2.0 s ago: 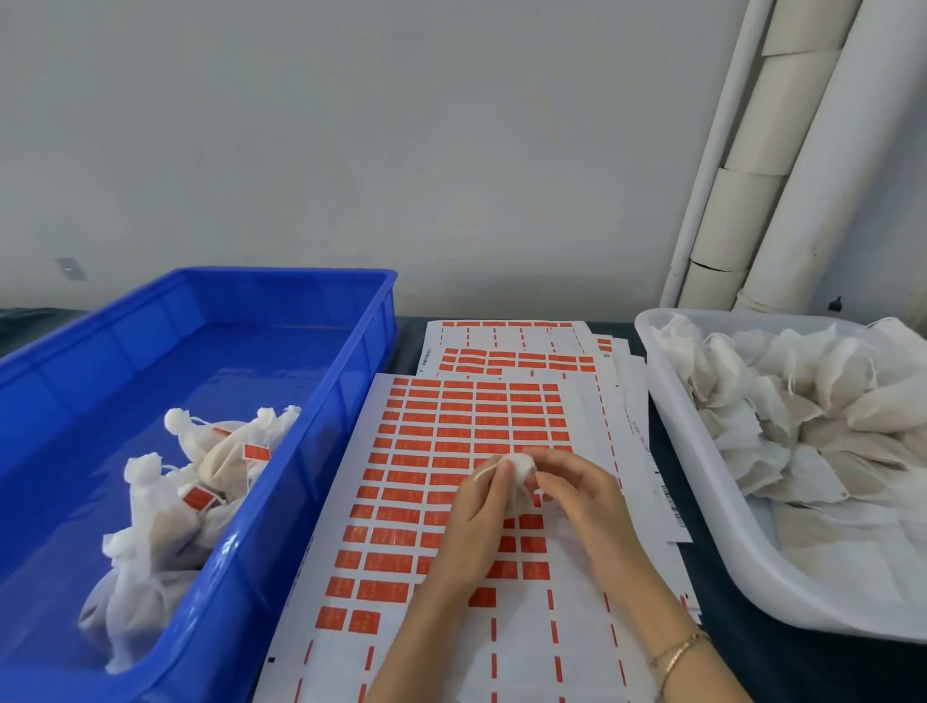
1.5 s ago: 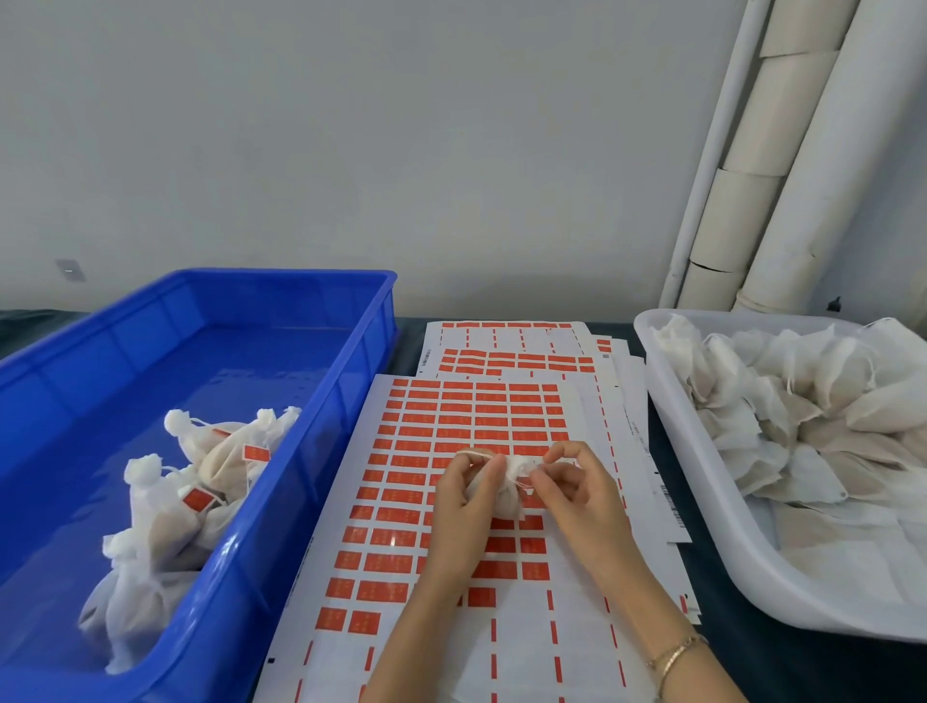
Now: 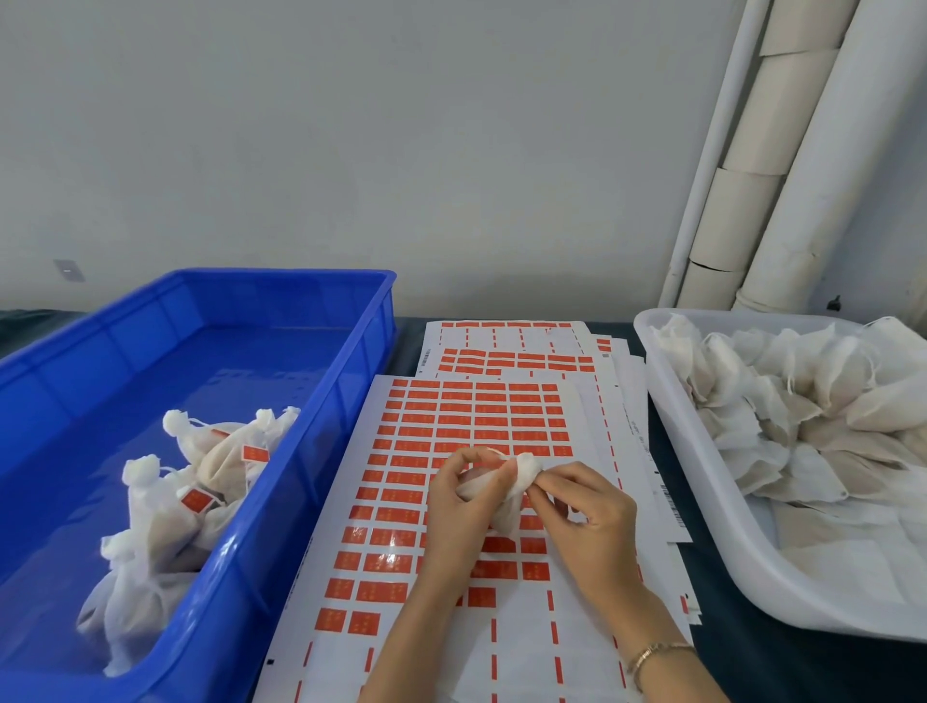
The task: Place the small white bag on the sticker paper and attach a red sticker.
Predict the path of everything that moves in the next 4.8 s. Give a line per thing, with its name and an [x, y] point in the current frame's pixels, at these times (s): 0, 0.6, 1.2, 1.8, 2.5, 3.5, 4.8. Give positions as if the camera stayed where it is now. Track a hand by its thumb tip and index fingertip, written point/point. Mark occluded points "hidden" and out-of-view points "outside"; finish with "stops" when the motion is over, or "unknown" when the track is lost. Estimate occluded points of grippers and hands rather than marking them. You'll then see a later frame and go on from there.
small white drawstring bag: [507, 490] [512, 493] [508, 491] [510, 509] [512, 519] hidden hidden
left hand: [511, 463]/[505, 458] [521, 467]/[529, 466] [508, 458]/[510, 464] [547, 482]/[541, 471] [516, 473]/[524, 474] [569, 439]/[565, 418] [565, 446]/[560, 430]
right hand: [526, 491]/[526, 468] [529, 488]/[531, 468] [561, 461]/[564, 454] [567, 460]/[570, 456] [558, 458]/[587, 426] [583, 456]/[574, 428] [583, 451]/[592, 424]

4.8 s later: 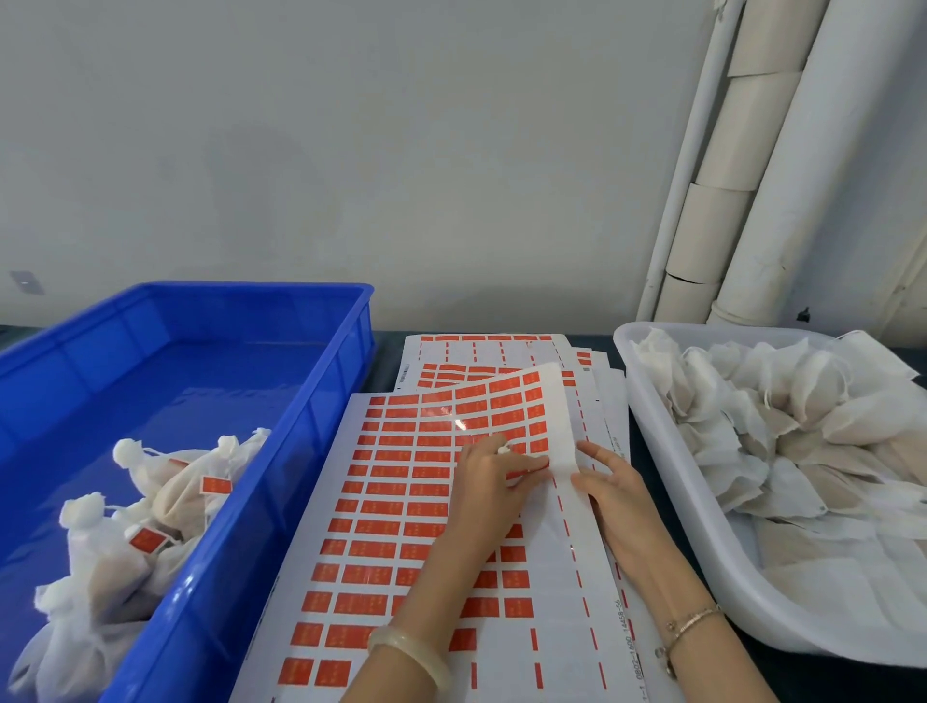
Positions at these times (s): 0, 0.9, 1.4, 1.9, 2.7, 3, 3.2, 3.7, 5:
small white drawstring bag: hidden hidden [466, 490] [487, 521] [479, 506] [478, 504] [484, 507] [480, 504] [469, 502]
red sticker: [533, 462] [516, 449] [513, 468] [564, 448] [571, 447] [561, 457] [547, 466] [528, 481] [505, 467]
left hand: [546, 465]/[542, 448] [527, 447]/[524, 442] [510, 458]/[509, 458] [499, 472]/[500, 449] [502, 471]/[506, 471] [509, 477]/[509, 479] [530, 491]/[529, 492] [521, 484]/[519, 481] [503, 464]/[501, 473]
right hand: [564, 469]/[573, 441] [567, 468]/[578, 440] [542, 455]/[553, 420] [553, 454]/[559, 444] [565, 450]/[513, 467] [557, 453]/[549, 446] [544, 467]/[547, 460] [526, 476]/[525, 472] [512, 482]/[514, 471]

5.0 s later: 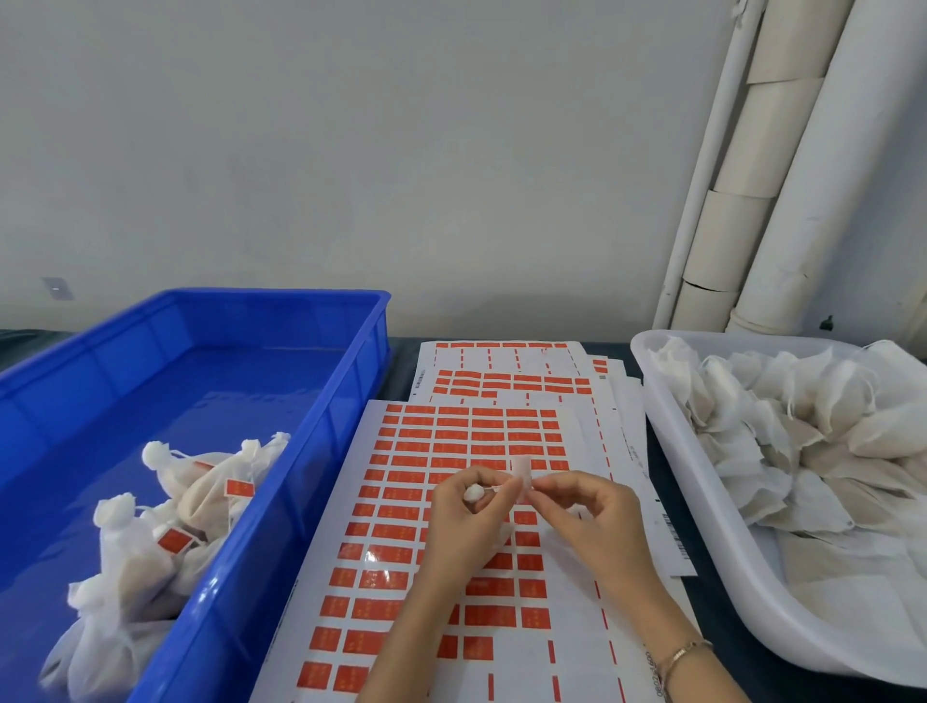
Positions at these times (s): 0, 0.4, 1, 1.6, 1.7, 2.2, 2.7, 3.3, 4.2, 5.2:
small white drawstring bag: [485, 510] [490, 517] [499, 535] [501, 545] [498, 550] [498, 547] [500, 551] [490, 548] [495, 546] [464, 496]
red sticker: [521, 475] [524, 475] [528, 482] [532, 481] [539, 479] [534, 488] [538, 493] [523, 490] [531, 497] [481, 490]
left hand: [519, 472]/[517, 481] [526, 472]/[524, 484] [528, 477]/[527, 485] [530, 480]/[530, 482] [533, 482]/[535, 484] [524, 487]/[529, 498] [528, 490]/[537, 501] [511, 480]/[518, 494] [526, 487]/[528, 492] [466, 472]/[474, 455]
right hand: [528, 490]/[530, 480] [523, 496]/[528, 483] [539, 489]/[545, 492] [540, 480]/[540, 472] [543, 481]/[542, 471] [547, 477]/[540, 461] [545, 478]/[541, 475] [533, 492]/[527, 488] [536, 488]/[536, 485] [453, 510]/[458, 484]

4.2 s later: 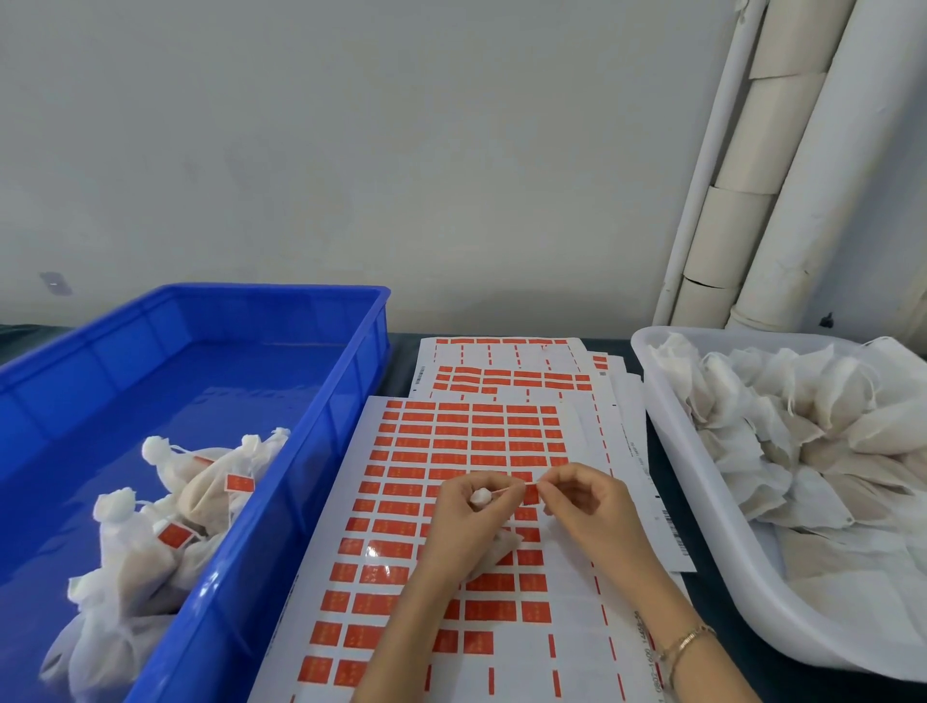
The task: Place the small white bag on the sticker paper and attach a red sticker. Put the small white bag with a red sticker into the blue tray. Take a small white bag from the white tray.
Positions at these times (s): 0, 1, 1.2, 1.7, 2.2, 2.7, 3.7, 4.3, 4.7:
small white drawstring bag: [495, 542] [462, 494] [348, 456] [213, 479] [205, 492] stops
small white drawstring bag: hidden hidden hidden hidden hidden [686, 366] [669, 398] [572, 499] [523, 551]
red sticker: [532, 493] [482, 485] [362, 454] [237, 485] hidden hidden hidden hidden hidden
left hand: [526, 483]/[529, 488] [467, 467]/[475, 451] [338, 437]/[339, 402] [198, 448]/[205, 452] [614, 394]/[624, 379] [663, 370]/[665, 349] [666, 356]/[642, 348] [531, 487]/[534, 441] [544, 505]/[517, 506]
right hand: [537, 483]/[536, 481] [454, 505]/[459, 480] [311, 458]/[321, 452] [185, 479]/[197, 451] [621, 426]/[607, 424] [705, 381]/[708, 367] [676, 346]/[670, 346] [592, 443]/[576, 439] [571, 461]/[540, 451]

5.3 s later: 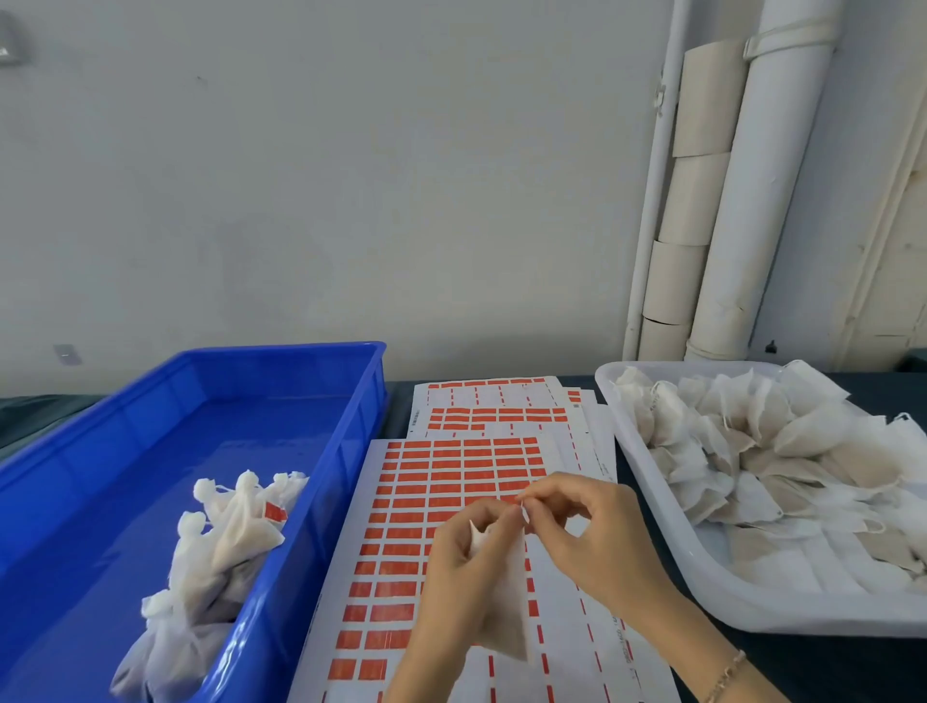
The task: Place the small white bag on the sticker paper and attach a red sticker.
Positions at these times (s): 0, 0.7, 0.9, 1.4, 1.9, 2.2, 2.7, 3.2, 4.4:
small white drawstring bag: [501, 587] [497, 578] [468, 540] [482, 527] [487, 530] [493, 544] [494, 544] [493, 541] [494, 553]
left hand: [516, 499]/[532, 527] [503, 537]/[515, 555] [472, 513]/[482, 509] [498, 528]/[501, 501] [484, 518]/[503, 522] [487, 519]/[504, 520] [485, 519]/[492, 521] [489, 517]/[503, 526] [510, 525]/[509, 527]
right hand: [518, 504]/[514, 499] [543, 481]/[542, 483] [533, 504]/[530, 507] [504, 539]/[503, 546] [508, 524]/[508, 531] [492, 538]/[492, 519] [507, 531]/[515, 523] [502, 540]/[493, 532] [506, 542]/[508, 525]

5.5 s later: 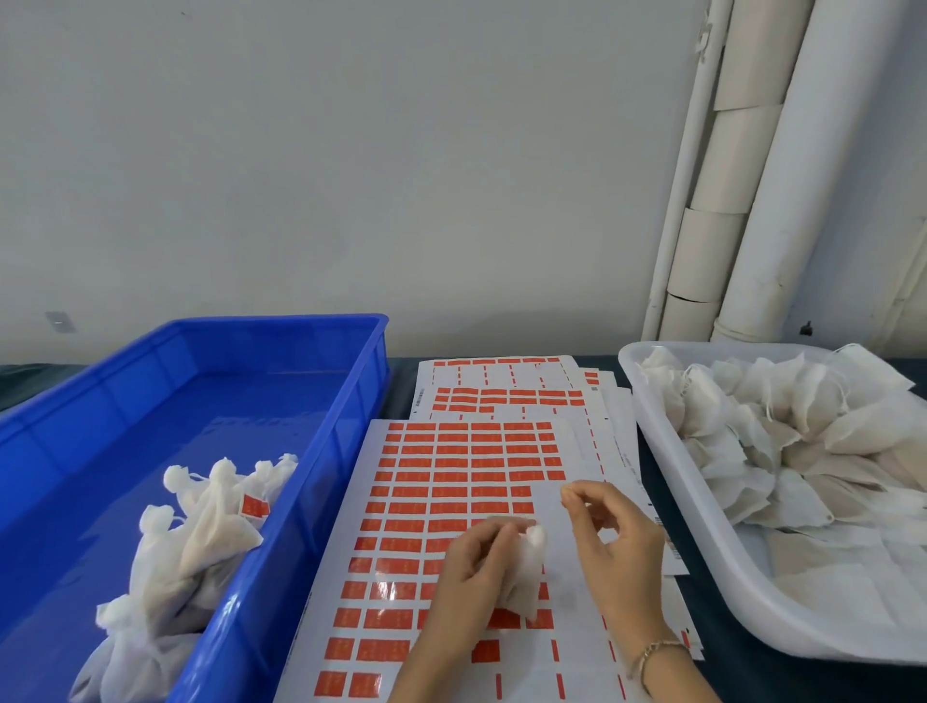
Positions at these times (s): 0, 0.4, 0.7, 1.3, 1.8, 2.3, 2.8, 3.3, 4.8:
small white drawstring bag: [523, 574] [528, 527] [516, 488] [524, 482] [521, 485] [516, 482] [509, 476] [493, 481] [511, 502]
sheet of red stickers: [455, 565] [455, 565] [454, 547] [455, 535] [454, 545] stops
red sticker: [547, 475] [547, 475] [547, 475] [547, 475] [548, 471] [545, 465] [533, 454] [520, 445] [565, 458]
left hand: [519, 522]/[539, 524] [525, 464]/[542, 478] [534, 455]/[534, 456] [563, 470]/[556, 450] [551, 469]/[549, 456] [549, 464]/[548, 454] [540, 451]/[538, 446] [512, 431]/[510, 434] [547, 457]/[547, 458]
right hand: [559, 499]/[564, 487] [565, 481]/[585, 450] [566, 467]/[587, 444] [574, 469]/[559, 467] [569, 468]/[557, 474] [566, 464]/[553, 467] [568, 462]/[561, 471] [574, 469]/[561, 469] [575, 452]/[552, 453]

